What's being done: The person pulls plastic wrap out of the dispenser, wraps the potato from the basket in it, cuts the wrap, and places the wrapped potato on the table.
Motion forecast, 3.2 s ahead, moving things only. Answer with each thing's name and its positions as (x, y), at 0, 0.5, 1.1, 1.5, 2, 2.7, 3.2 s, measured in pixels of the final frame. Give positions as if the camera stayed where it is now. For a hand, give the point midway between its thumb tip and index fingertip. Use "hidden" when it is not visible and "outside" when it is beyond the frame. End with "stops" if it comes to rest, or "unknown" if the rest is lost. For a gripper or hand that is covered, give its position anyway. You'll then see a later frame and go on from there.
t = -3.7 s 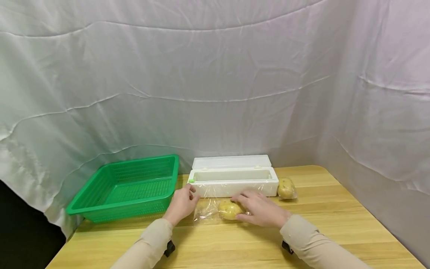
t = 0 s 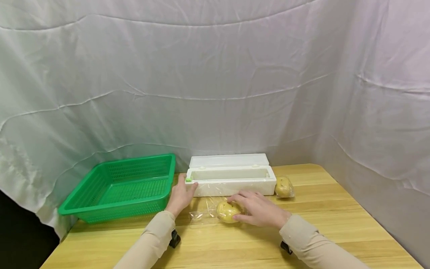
clear plastic wrap sheet: (216, 206) (204, 202) stops
right hand: (231, 209) (225, 190) (204, 175) (194, 177) (189, 179) (194, 180) (199, 181)

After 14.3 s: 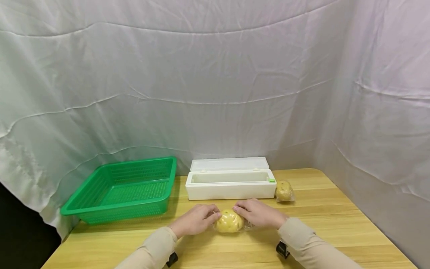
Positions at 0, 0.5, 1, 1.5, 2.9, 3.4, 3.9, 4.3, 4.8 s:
clear plastic wrap sheet: (229, 220) (228, 217) (228, 218) (228, 218) (231, 232) (231, 232) (231, 232) (230, 229) (230, 225)
left hand: (223, 215) (223, 214) (225, 215) (224, 217) (224, 238) outside outside (229, 268) (227, 240)
right hand: (234, 210) (236, 210) (232, 212) (232, 213) (239, 238) (242, 268) (240, 267) (237, 256) (237, 234)

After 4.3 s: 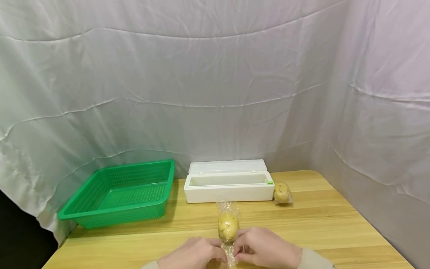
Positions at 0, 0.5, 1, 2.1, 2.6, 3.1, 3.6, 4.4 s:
left hand: outside (225, 243) (224, 226) (220, 217) (223, 218) (226, 222) (226, 221) (227, 227)
right hand: (236, 258) (235, 236) (234, 221) (232, 214) (231, 216) (230, 218) (230, 218) (238, 223)

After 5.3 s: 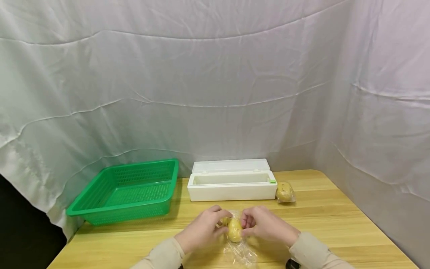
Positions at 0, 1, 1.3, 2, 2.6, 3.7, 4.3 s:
clear plastic wrap sheet: (236, 238) (232, 231) (231, 230) (231, 226) (230, 222) stops
left hand: (232, 223) (224, 254) (224, 256) (224, 245) (223, 237) (227, 220) (231, 219)
right hand: (243, 232) (237, 257) (238, 254) (236, 239) (237, 226) (237, 217) (235, 216)

